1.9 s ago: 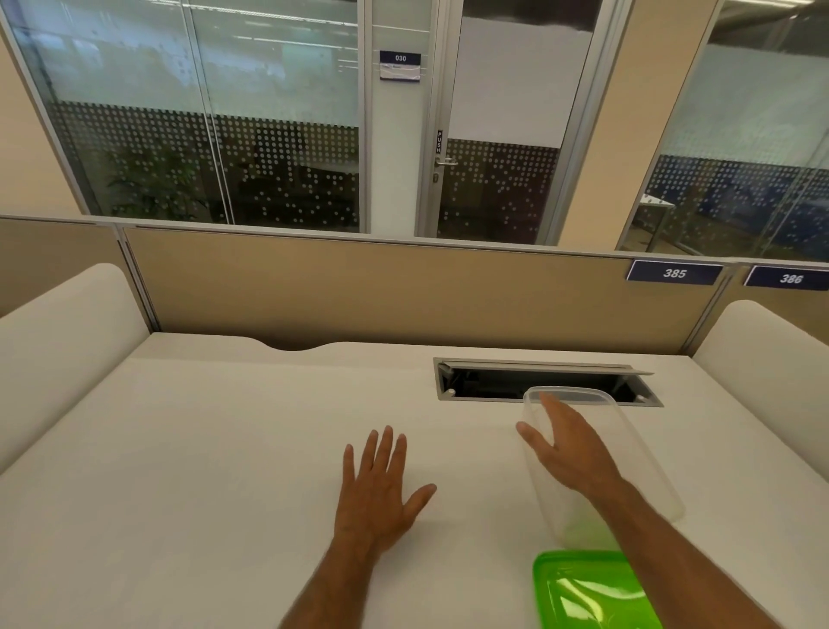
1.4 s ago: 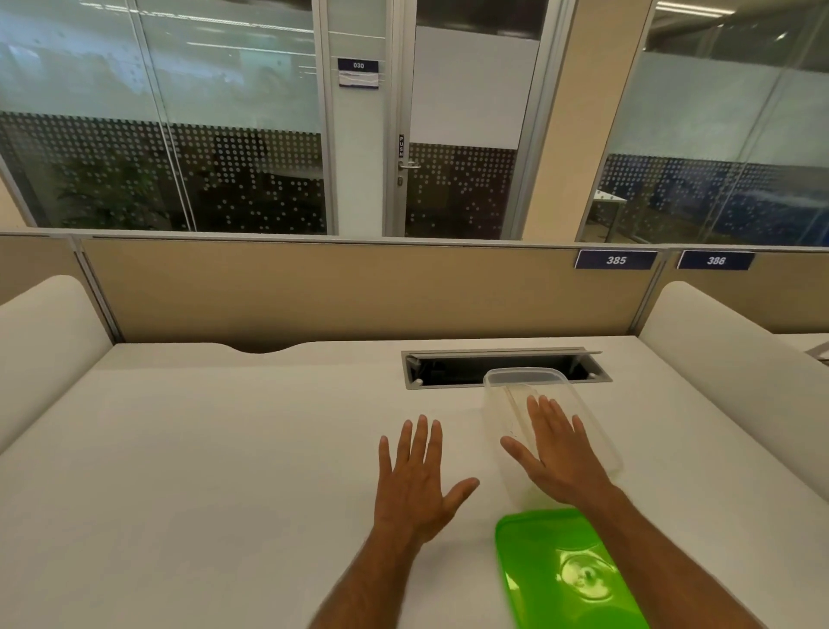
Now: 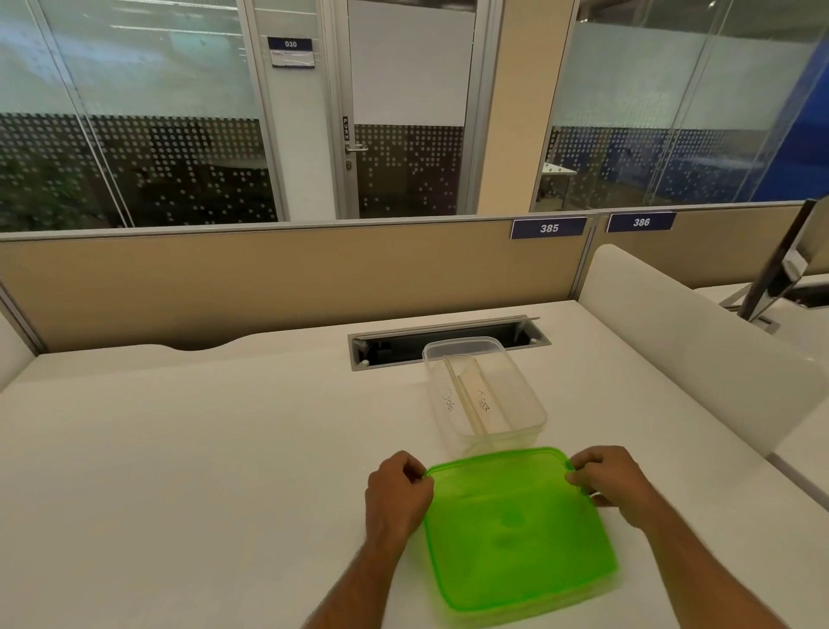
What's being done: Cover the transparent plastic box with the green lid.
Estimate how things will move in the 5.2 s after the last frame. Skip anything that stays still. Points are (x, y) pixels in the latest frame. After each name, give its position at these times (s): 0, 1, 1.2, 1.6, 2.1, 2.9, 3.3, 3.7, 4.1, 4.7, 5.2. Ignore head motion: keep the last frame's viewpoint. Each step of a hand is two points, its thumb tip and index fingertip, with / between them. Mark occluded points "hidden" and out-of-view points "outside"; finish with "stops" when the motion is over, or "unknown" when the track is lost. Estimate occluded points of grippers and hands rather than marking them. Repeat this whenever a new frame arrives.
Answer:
green plastic lid: (516, 525) (441, 356) (441, 362) (459, 386) (481, 350) (468, 365) (490, 406) (491, 404) (486, 411) stops
left hand: (426, 482)/(426, 478) (430, 335)/(419, 337) (428, 365)/(424, 355) (415, 381)/(421, 371) (426, 372)/(434, 376) (410, 370)/(414, 361) (423, 363)/(434, 365) (431, 357)/(436, 361) (429, 357)/(434, 363) (431, 357)/(425, 360) (429, 357)/(425, 366)
right hand: (571, 484)/(569, 473) (479, 369)/(481, 366) (449, 419)/(458, 387) (493, 368)/(496, 366) (486, 372)/(490, 361) (537, 341)/(510, 347) (506, 357)/(507, 361) (506, 348)/(512, 356) (502, 354)/(510, 364) (499, 356)/(505, 371) (498, 358)/(506, 372)

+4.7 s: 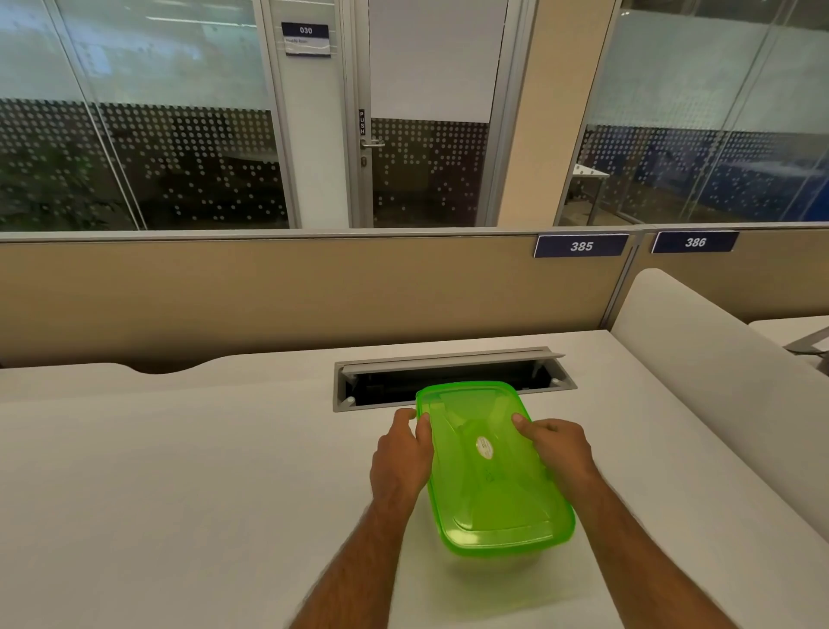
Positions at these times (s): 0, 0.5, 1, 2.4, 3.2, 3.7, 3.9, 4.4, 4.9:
left hand: (423, 414)/(417, 413) (422, 411)/(417, 420) (420, 413)/(419, 420) (432, 370)/(420, 396) (435, 410)/(415, 407) (443, 448)/(420, 458) (465, 474)/(430, 499) (476, 533)/(446, 536) (478, 528)/(439, 535)
right hand: (511, 415)/(518, 433) (510, 416)/(519, 433) (508, 398)/(506, 393) (494, 377)/(511, 400) (491, 376)/(504, 393) (516, 428)/(538, 459) (532, 444)/(559, 472) (555, 447)/(572, 479) (553, 448)/(572, 477)

